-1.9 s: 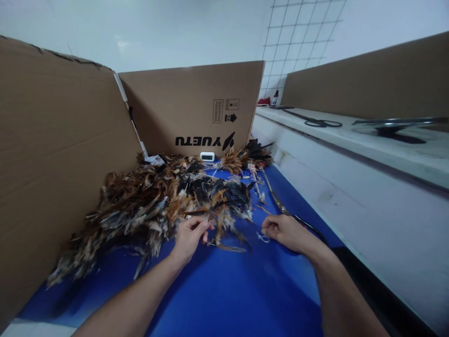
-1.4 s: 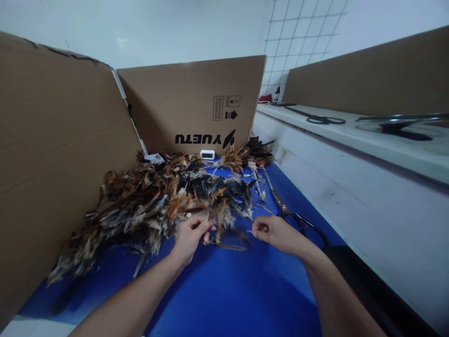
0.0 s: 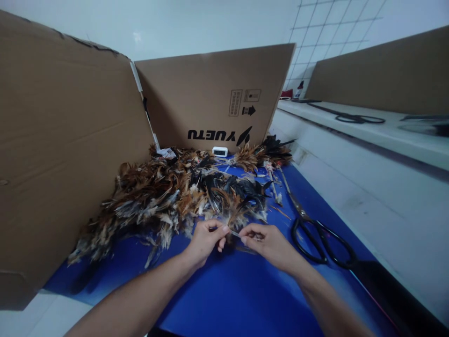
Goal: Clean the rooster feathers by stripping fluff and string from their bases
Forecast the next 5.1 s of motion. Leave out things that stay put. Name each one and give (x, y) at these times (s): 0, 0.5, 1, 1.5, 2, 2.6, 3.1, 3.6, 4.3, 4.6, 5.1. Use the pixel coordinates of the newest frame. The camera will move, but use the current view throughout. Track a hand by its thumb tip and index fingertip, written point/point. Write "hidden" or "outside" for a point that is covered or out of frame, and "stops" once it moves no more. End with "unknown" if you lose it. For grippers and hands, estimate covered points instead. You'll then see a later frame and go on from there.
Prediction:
small bunch of brown and black rooster feathers: (233, 217) (229, 213) (227, 215) (233, 217) (232, 215) (236, 217) (234, 215) (233, 218) (239, 224) (226, 217) (229, 216)
short white string: (236, 234) (233, 228) (225, 231) (229, 232) (229, 229) hidden hidden hidden hidden hidden hidden
left hand: (231, 226)/(230, 234) (225, 220)/(225, 228) (227, 222)/(226, 230) (231, 226)/(228, 236) (229, 224)/(228, 233) (234, 231)/(231, 239) (227, 226)/(226, 236) (225, 235)/(229, 242) (229, 228)/(229, 234) (221, 221)/(222, 228) (222, 222)/(224, 231)
right hand: (242, 238)/(240, 241) (245, 233)/(245, 238) (235, 239)/(234, 229) (229, 234)/(230, 240) (234, 228)/(236, 236) (233, 231)/(236, 243) (235, 232)/(232, 237) (234, 234)/(234, 236) unknown

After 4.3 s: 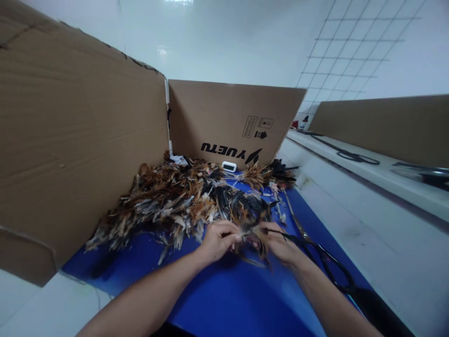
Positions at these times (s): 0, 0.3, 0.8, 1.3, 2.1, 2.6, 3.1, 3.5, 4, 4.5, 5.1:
small bunch of brown and black rooster feathers: (253, 234) (240, 226) (242, 226) (242, 225) (245, 224) (246, 226) (247, 225) (249, 226) (248, 228) stops
left hand: (243, 236)/(242, 242) (235, 229)/(235, 236) (235, 231)/(236, 239) (236, 235)/(237, 243) (238, 229)/(238, 237) (244, 236)/(239, 242) (243, 238)/(242, 241) (245, 245)/(248, 246) (248, 249)/(252, 251) (244, 240)/(244, 245) (248, 244)/(237, 240)

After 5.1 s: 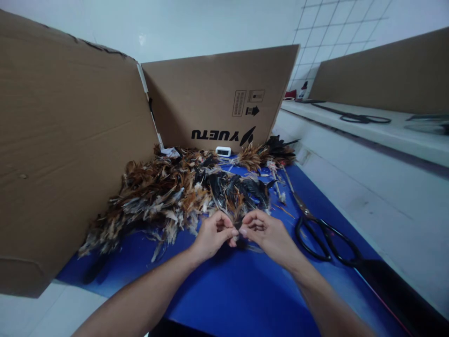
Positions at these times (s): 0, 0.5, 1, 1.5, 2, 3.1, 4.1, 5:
left hand: (240, 231)/(229, 228) (241, 234)/(231, 230) (243, 236)/(231, 230) (244, 238)/(231, 230) (243, 236)/(236, 233) (245, 241)/(239, 243) (243, 236)/(237, 235) (243, 236)/(236, 234)
right hand: (241, 229)/(244, 224) (242, 230)/(244, 226) (242, 235)/(233, 234) (241, 234)/(236, 240) (243, 231)/(239, 230) (240, 235)/(238, 240) (241, 233)/(231, 230) (242, 232)/(243, 238)

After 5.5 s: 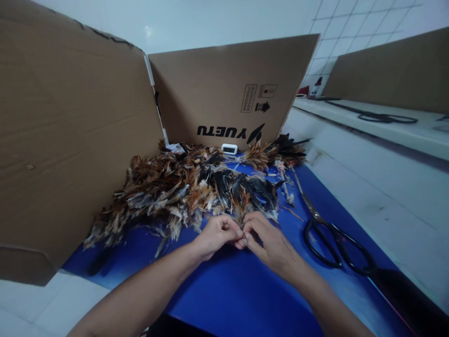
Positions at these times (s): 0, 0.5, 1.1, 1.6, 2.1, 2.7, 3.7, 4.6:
small bunch of brown and black rooster feathers: (242, 221) (240, 222) (240, 226) (241, 228) stops
left hand: (247, 233)/(240, 233) (245, 233)/(237, 232) (245, 236)/(236, 229) (244, 237)/(236, 231) (239, 232)/(236, 231) (239, 232)/(239, 233) (245, 234)/(234, 227) (247, 233)/(233, 227)
right hand: (247, 233)/(246, 237) (245, 234)/(241, 236) (248, 236)/(238, 225) (249, 236)/(240, 232) (246, 232)/(242, 234) (245, 234)/(243, 238) stops

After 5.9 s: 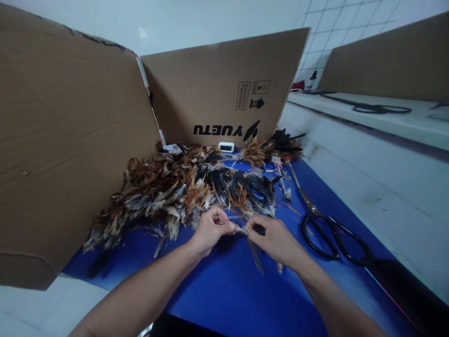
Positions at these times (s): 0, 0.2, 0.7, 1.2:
small bunch of brown and black rooster feathers: (240, 226) (240, 225) (245, 223) (226, 196)
left hand: (240, 225)/(227, 221) (238, 222)/(229, 220) (239, 224)/(239, 228) (222, 204)/(226, 212)
right hand: (252, 230)/(248, 234) (251, 229)/(247, 235) (252, 216)/(251, 217) (265, 209)/(264, 201)

